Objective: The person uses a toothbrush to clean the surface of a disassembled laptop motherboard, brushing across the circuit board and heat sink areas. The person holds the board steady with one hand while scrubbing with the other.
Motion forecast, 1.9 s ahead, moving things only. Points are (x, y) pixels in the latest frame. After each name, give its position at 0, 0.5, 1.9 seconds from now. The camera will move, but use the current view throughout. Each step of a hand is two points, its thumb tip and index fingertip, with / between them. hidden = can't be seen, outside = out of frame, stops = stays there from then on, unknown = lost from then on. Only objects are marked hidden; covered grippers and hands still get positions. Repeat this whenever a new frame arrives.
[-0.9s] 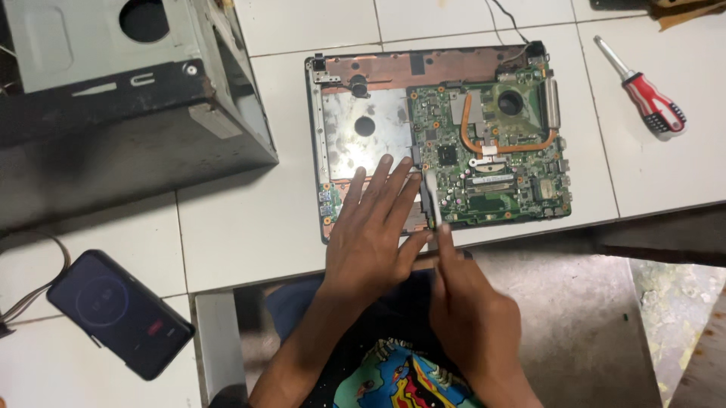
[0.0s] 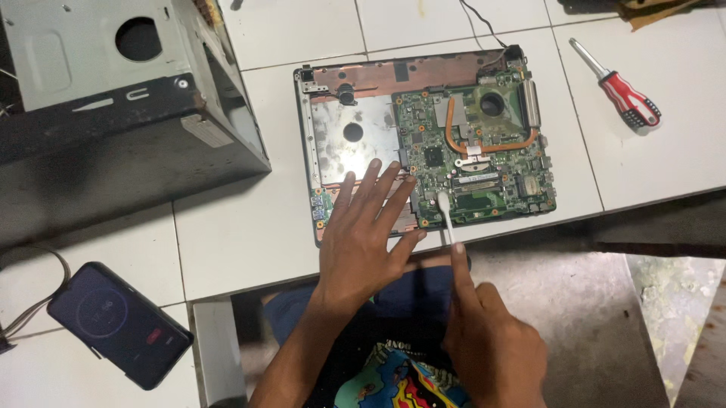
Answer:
white toothbrush: (449, 227) (448, 203) (532, 159)
right hand: (452, 301)/(458, 248) (453, 267)/(455, 222) (553, 155)/(567, 156)

